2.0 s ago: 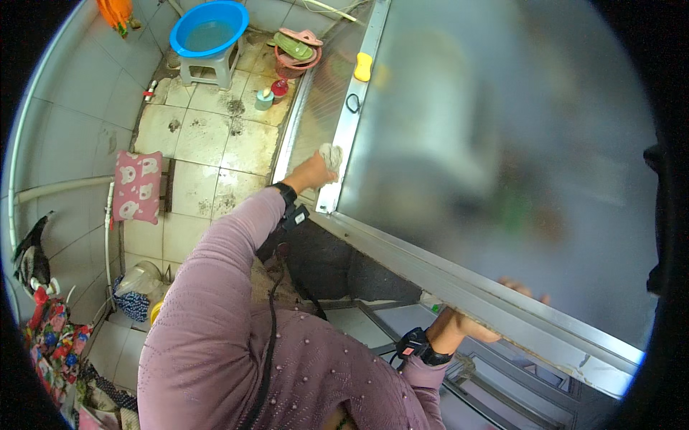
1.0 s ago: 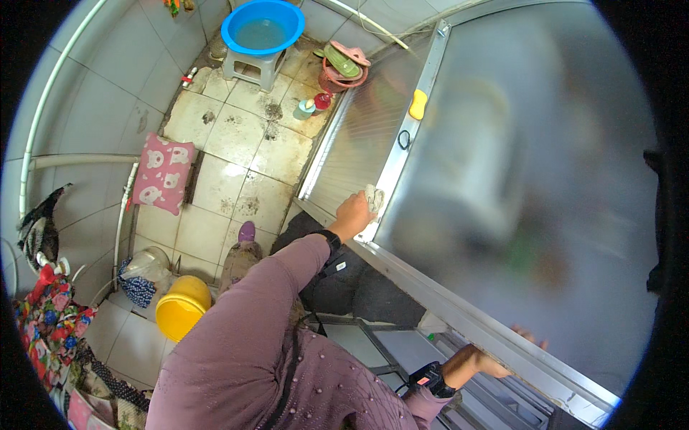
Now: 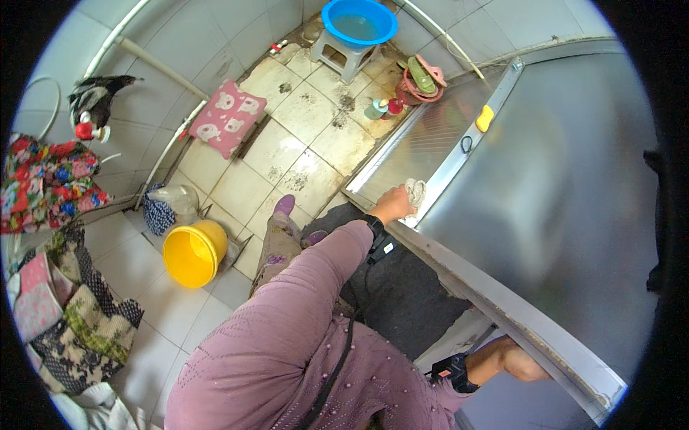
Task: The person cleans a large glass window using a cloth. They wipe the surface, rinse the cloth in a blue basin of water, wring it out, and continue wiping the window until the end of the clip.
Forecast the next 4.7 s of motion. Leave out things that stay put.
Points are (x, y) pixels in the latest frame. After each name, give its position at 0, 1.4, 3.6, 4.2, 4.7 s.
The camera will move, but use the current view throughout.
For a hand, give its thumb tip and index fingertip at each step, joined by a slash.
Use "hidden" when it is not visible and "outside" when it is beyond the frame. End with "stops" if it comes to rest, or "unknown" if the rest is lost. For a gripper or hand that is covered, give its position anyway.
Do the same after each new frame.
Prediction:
beige cleaning cloth: (415, 195) hidden hidden (570, 135) (646, 150)
right hand: (555, 346)/(568, 349) (526, 316)/(547, 330) (522, 335)/(515, 345) (526, 347)/(525, 348) (518, 352)/(523, 349)

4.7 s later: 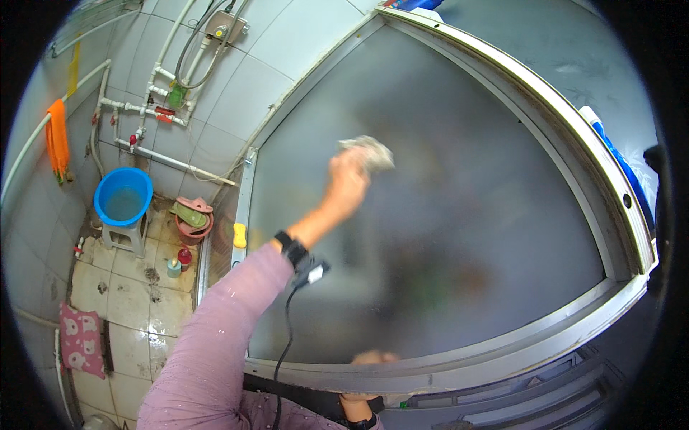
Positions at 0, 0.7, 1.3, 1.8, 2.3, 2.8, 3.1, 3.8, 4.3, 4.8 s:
beige cleaning cloth: (368, 153) (436, 131) (306, 170) (252, 268) (308, 243) (418, 288) (333, 312) (261, 315) (273, 333) (284, 322)
left hand: (369, 168)/(373, 158) (435, 157)/(443, 143) (314, 182)/(311, 170) (257, 272)/(252, 271) (308, 262)/(316, 243) (403, 335)/(424, 315) (324, 332)/(342, 325) (269, 323)/(265, 308) (278, 346)/(278, 330) (290, 330)/(280, 313)
right hand: (391, 368)/(389, 365) (387, 368)/(385, 365) (399, 377)/(391, 366) (392, 377)/(388, 370) (395, 378)/(391, 367) (388, 375)/(391, 359) (391, 381)/(395, 362) (409, 380)/(408, 352) (391, 364)/(402, 341) (400, 369)/(399, 354)

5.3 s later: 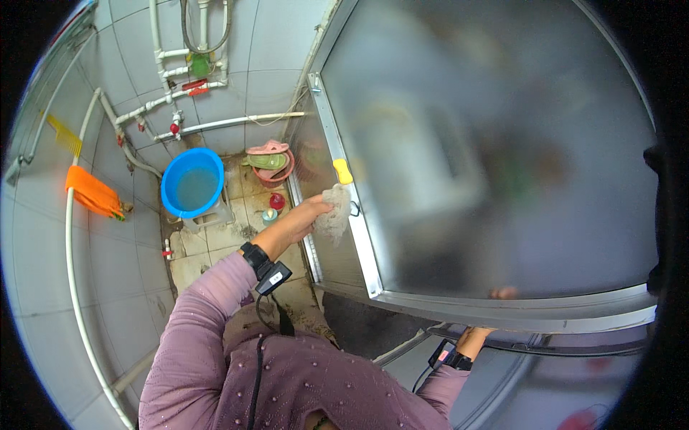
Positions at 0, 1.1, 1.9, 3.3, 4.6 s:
beige cleaning cloth: (334, 212) (246, 160) (246, 195) (260, 215) (194, 174)
left hand: (334, 205)/(344, 199) (239, 143)/(248, 146) (244, 184)/(248, 190) (257, 211)/(262, 214) (194, 168)/(195, 169)
right hand: (513, 299)/(511, 288) (483, 374)/(483, 368) (395, 385)/(392, 379) (225, 290)/(225, 291) (201, 191)/(203, 186)

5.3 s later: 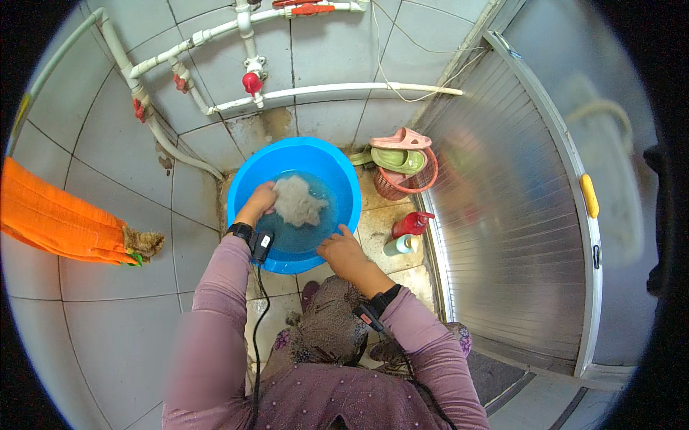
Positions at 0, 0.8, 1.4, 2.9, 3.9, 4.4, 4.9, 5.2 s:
beige cleaning cloth: (297, 201) (301, 204) (286, 206) (299, 212) (278, 206) (300, 208) (281, 211) (281, 193)
left hand: (279, 190)/(280, 185) (292, 187)/(302, 187) (290, 196)/(302, 197) (288, 192)/(303, 192) (282, 209)/(277, 196) (286, 196)/(292, 200) (278, 187)/(295, 190) (289, 191)/(297, 194)
right hand: (331, 256)/(321, 252) (318, 187)/(309, 186) (285, 186)/(289, 185) (307, 186)/(310, 182) (273, 203)/(265, 195) (319, 190)/(318, 189) (277, 195)/(279, 197) (278, 193)/(281, 189)

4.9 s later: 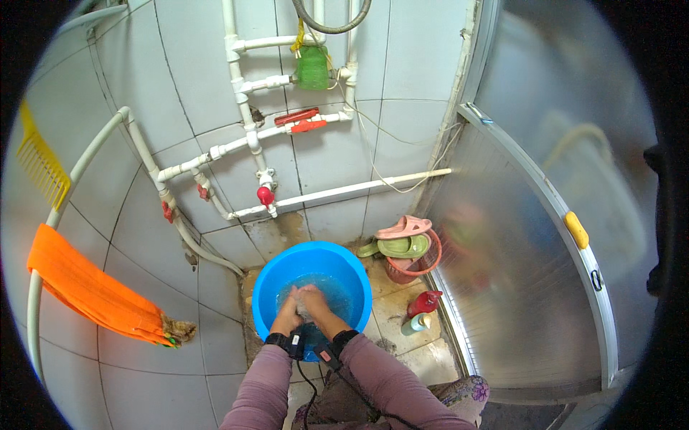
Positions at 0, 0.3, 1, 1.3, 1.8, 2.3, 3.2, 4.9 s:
beige cleaning cloth: (300, 305) (299, 290) (299, 288) (309, 310) (315, 312) (309, 299) (306, 297) (325, 302)
left hand: (296, 284)/(311, 287) (306, 288)/(313, 290) (306, 288)/(313, 288) (307, 288)/(312, 291) (313, 308)/(305, 298) (301, 278)/(310, 277) (297, 284)/(302, 284) (321, 281)/(332, 283)
right hand: (296, 291)/(297, 293) (296, 290)/(298, 287) (303, 285)/(299, 281) (321, 283)/(319, 283) (333, 281)/(337, 277) (327, 287)/(322, 290) (324, 279)/(316, 283) (324, 295)/(324, 290)

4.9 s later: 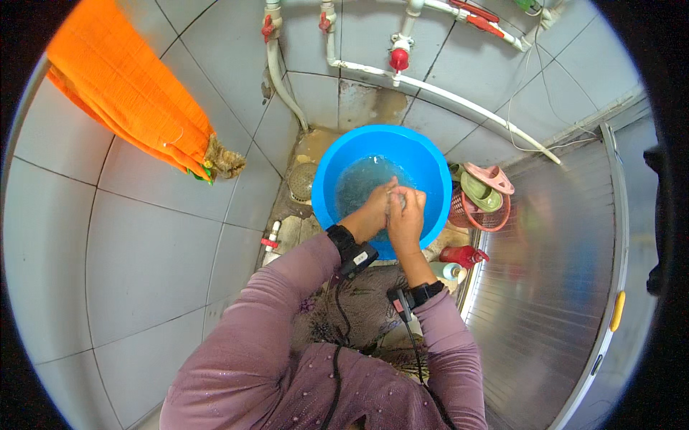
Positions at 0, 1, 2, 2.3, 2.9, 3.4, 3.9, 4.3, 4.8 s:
beige cleaning cloth: (397, 201) (410, 206) (387, 194) (395, 193) (384, 176) (389, 194) (378, 188) (377, 186) (390, 177)
left hand: (405, 177)/(414, 186) (411, 195)/(414, 194) (393, 186)/(393, 173) (394, 169)/(407, 172) (386, 167)/(394, 173) (396, 169)/(399, 181) (372, 185)/(369, 177) (377, 182)/(376, 175) (383, 177)/(402, 190)
right hand: (402, 193)/(403, 188) (426, 188)/(413, 193) (380, 194)/(377, 183) (408, 174)/(403, 163) (397, 164)/(393, 154) (413, 161)/(403, 162) (409, 180)/(412, 175) (409, 180)/(414, 178) (390, 171)/(396, 160)

